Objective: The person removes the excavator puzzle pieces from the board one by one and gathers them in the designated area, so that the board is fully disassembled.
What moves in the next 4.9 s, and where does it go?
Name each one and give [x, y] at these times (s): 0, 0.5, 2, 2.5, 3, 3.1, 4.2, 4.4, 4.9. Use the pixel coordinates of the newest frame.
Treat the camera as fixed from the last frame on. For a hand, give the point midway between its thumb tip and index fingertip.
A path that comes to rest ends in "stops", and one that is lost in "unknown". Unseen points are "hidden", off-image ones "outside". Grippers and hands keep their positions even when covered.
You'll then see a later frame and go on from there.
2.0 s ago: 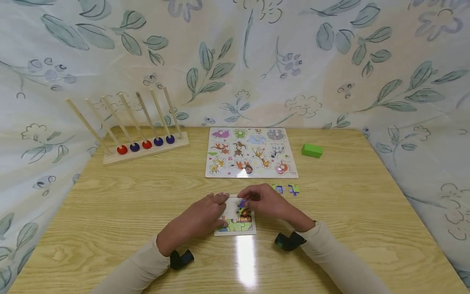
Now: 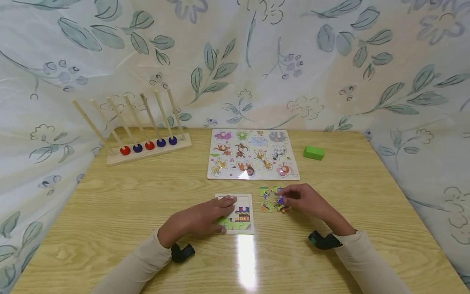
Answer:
right hand: [282, 199] [283, 199] [262, 204] [254, 206] [246, 205] [246, 205] [242, 210] stops

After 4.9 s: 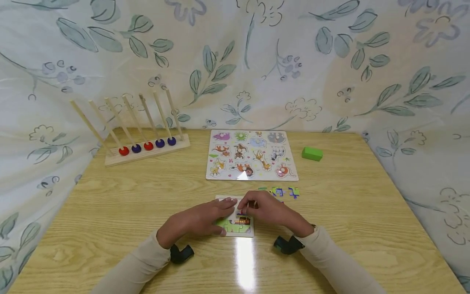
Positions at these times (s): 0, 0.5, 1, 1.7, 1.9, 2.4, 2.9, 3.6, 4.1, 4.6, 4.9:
purple and blue striped puzzle piece: [242, 213] [242, 214] [247, 208] [262, 207] [270, 206] [284, 201] [294, 202] [294, 205] stops
right hand: [242, 211] [242, 215] [247, 206] [264, 204] [271, 201] [287, 196] [297, 198] [297, 202] [293, 199] [267, 200] [257, 206]

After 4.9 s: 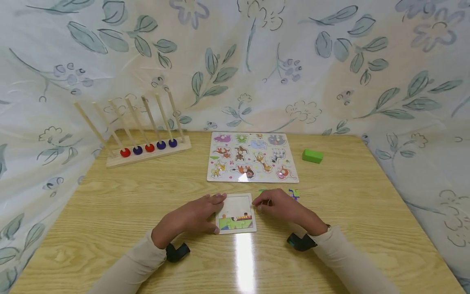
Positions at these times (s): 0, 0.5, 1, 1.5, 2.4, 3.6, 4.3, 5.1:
green puzzle piece with blue corner: [224, 223] [224, 223] [224, 223] [224, 223] [225, 223] [251, 217] [268, 219] [268, 223]
right hand: [258, 207] [238, 216] [231, 218] [230, 219] [226, 223] [252, 212] [268, 215] [269, 218]

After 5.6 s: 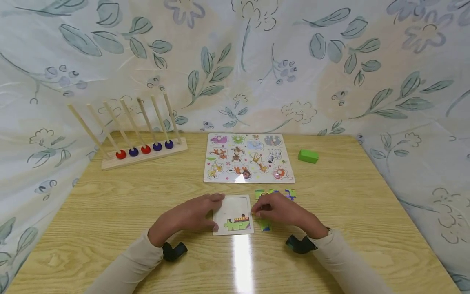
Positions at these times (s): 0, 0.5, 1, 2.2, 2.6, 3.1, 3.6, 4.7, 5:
green puzzle edge piece with tabs: [232, 225] [232, 225] [232, 225] [233, 224] [232, 225] [243, 219] [259, 216] [277, 220] [279, 223]
right hand: [256, 216] [242, 219] [237, 219] [234, 221] [232, 222] [244, 214] [259, 212] [279, 216] [282, 219]

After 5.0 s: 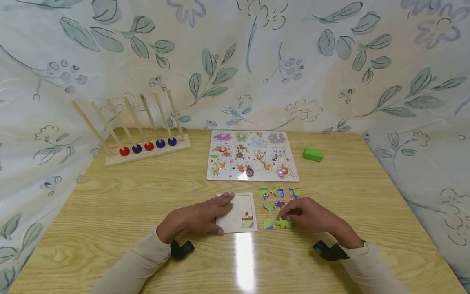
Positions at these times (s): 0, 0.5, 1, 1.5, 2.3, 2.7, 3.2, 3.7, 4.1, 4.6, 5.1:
right hand: [286, 219] [286, 219] [286, 218] [276, 217] [254, 215] [251, 216] [249, 216] [250, 217] [249, 215] [247, 219] [252, 214]

